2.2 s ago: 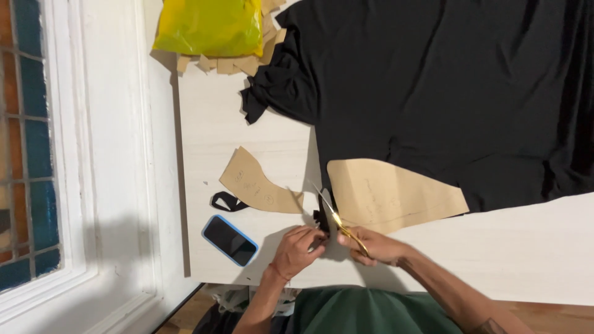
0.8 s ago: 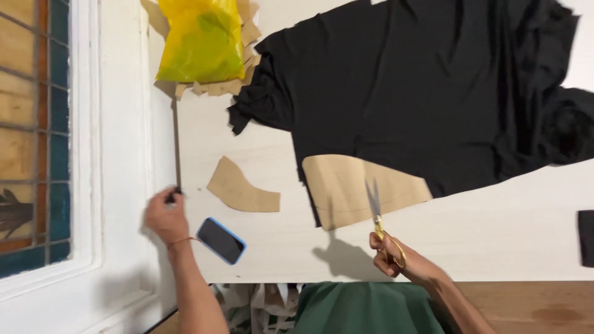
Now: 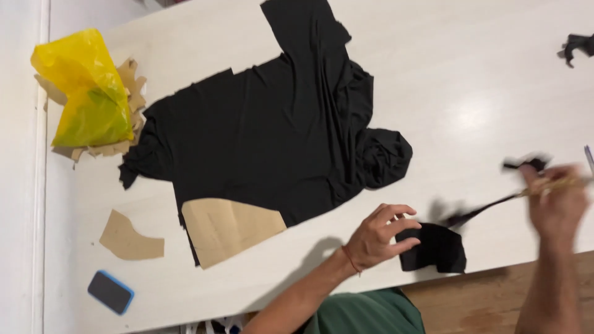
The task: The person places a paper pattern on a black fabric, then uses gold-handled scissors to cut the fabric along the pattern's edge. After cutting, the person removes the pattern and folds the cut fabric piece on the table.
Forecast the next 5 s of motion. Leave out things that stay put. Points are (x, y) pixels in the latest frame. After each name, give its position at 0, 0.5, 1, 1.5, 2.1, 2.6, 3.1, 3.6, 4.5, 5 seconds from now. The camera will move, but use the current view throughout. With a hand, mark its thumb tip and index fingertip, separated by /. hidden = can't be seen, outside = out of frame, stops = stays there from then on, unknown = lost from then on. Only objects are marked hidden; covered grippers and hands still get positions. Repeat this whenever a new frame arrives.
gold-handled scissors: (555, 184) (435, 215) (461, 146) (358, 164) (422, 167) (482, 175) (408, 190) (364, 225) (358, 236) (354, 239)
large brown paper pattern: (226, 228) (226, 228) (226, 228) (226, 228) (226, 228) (226, 228) (226, 228) (293, 206) stops
large black fabric: (274, 135) (274, 135) (274, 135) (282, 135) (315, 135) (352, 130) (334, 131) stops
small cut black fabric piece: (432, 249) (422, 243) (529, 142) (529, 142) (529, 142) (529, 142) hidden hidden hidden hidden
left hand: (418, 239)/(416, 226) (371, 226)/(369, 220) (343, 175)/(341, 170) (291, 119)/(275, 100) (329, 108)/(313, 89) (350, 107)/(338, 90) (258, 208)/(248, 198) (279, 246)/(258, 238) (304, 240)/(296, 228) (311, 234)/(309, 231)
right hand: (524, 166)/(548, 177) (426, 229)/(431, 240) (434, 164)/(442, 155) (355, 178)/(360, 154) (411, 181)/(422, 160) (466, 191)/(486, 181) (396, 204)/(403, 199) (358, 233)/(368, 227) (355, 242)/(360, 216) (353, 244)/(357, 216)

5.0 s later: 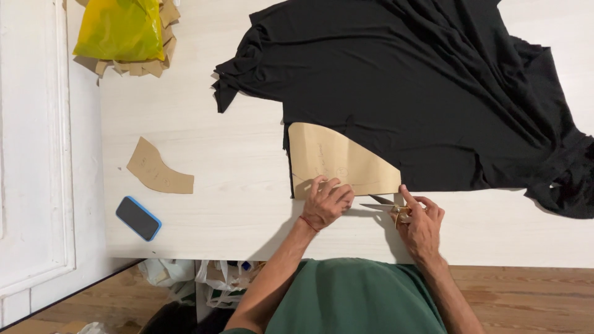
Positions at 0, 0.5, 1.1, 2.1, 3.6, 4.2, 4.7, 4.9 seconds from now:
gold-handled scissors: (394, 210) (390, 214) (390, 213) (456, 191) (444, 149) (436, 150) stops
left hand: (354, 198)/(350, 194) (352, 194)/(350, 193) (351, 196)/(350, 194) (362, 212)/(358, 187) (385, 182)/(361, 182) stops
right hand: (391, 215)/(405, 187) (394, 218)/(399, 190) (394, 218)/(400, 189) (456, 209)/(456, 224) (463, 153)/(482, 137) (460, 151)/(475, 141) stops

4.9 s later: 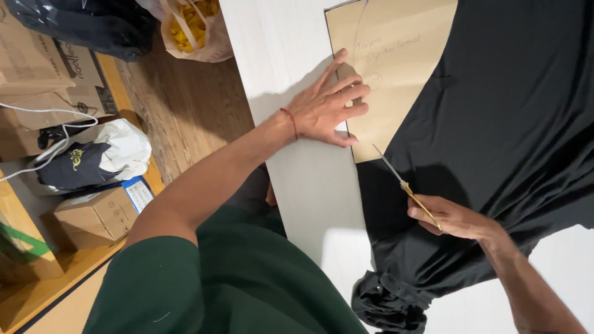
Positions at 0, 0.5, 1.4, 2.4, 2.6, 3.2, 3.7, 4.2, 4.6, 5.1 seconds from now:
gold-handled scissors: (405, 186) (404, 184) (399, 183) (394, 179) (392, 178) (389, 177) (387, 174) (383, 173) (381, 171) (380, 168)
left hand: (360, 140)/(356, 110) (360, 141)/(357, 110) (360, 143)/(356, 106) (360, 143)/(355, 106) (359, 141)/(355, 106) (359, 141)/(358, 107) (358, 140)/(359, 107) (357, 141)/(363, 98) (356, 143)/(366, 91) (355, 144)/(364, 89)
right hand: (410, 212)/(423, 223) (407, 212)/(423, 219) (405, 207)/(417, 217) (395, 205)/(410, 212) (394, 202)/(407, 212) (386, 199)/(397, 212) (385, 194)/(396, 209) (379, 194)/(388, 209) (375, 192)/(385, 208) (376, 190)/(383, 204)

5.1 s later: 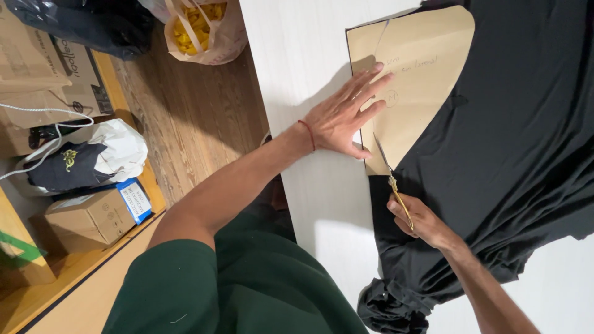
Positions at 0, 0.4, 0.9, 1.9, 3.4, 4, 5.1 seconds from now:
gold-handled scissors: (392, 181) (390, 180) (389, 177) (381, 168) (379, 158) (379, 155) (379, 146)
left hand: (371, 158)/(383, 107) (372, 158)/(383, 107) (372, 158)/(383, 106) (374, 164)/(384, 97) (376, 165)/(390, 91) (373, 166)/(393, 86) (376, 161)/(382, 89)
right hand: (388, 202)/(394, 216) (385, 198)/(391, 214) (383, 196)/(391, 212) (377, 184)/(384, 203) (375, 168)/(376, 190) (370, 165)/(373, 184) (370, 154)/(372, 176)

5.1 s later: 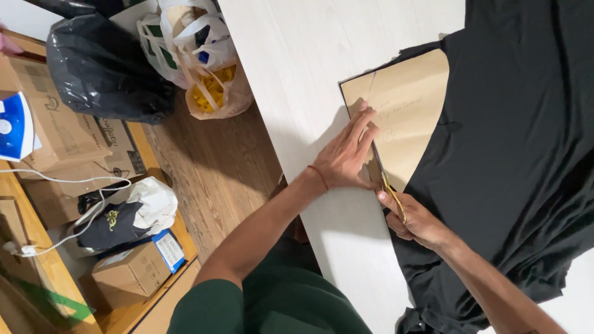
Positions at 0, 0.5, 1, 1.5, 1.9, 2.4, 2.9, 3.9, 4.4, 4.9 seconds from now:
gold-handled scissors: (384, 180) (384, 178) (383, 176) (382, 174) (381, 170) (378, 164) (374, 157) (370, 154) (367, 151) (366, 150)
left hand: (385, 193)/(379, 129) (373, 163)/(359, 116) (374, 162)/(359, 116) (374, 163)/(358, 115) (370, 161)/(359, 115) (370, 161)/(358, 114) (369, 165)/(359, 115) (345, 142)/(358, 110) (352, 145)/(357, 111) (360, 161)/(357, 114)
right hand: (378, 189)/(383, 208) (380, 189)/(381, 208) (377, 189)/(380, 208) (377, 188)/(381, 206) (375, 184)/(378, 204) (370, 171)/(372, 196) (362, 158)/(363, 186) (361, 158)/(364, 182) (358, 157)/(361, 181) (357, 154)/(358, 178)

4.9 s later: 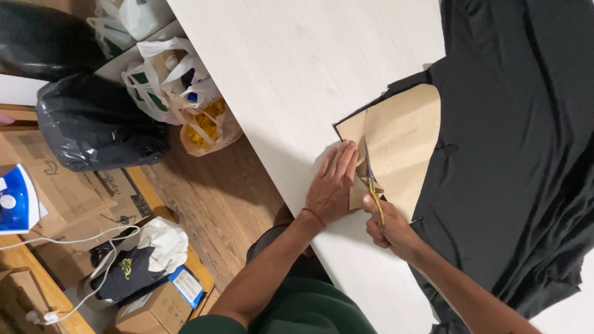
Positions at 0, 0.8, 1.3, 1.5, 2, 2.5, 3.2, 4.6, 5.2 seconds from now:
large brown paper pattern: (392, 148) (392, 148) (394, 149) (395, 149) (395, 148) (396, 150) outside (337, 16) (337, 16)
left hand: (367, 193)/(358, 150) (362, 177)/(361, 153) (354, 165)/(361, 154) (355, 164)/(361, 156) (356, 164)/(360, 158) (355, 161)/(360, 157) (287, 24)/outside (363, 158)/(345, 134) (364, 158)/(345, 132)
right hand: (365, 192)/(369, 213) (369, 188)/(369, 212) (373, 185)/(370, 209) (373, 184)/(368, 208) (373, 183)/(370, 207) (380, 193)/(367, 221) (380, 204)/(386, 225) (369, 192)/(356, 207) (363, 184)/(364, 204)

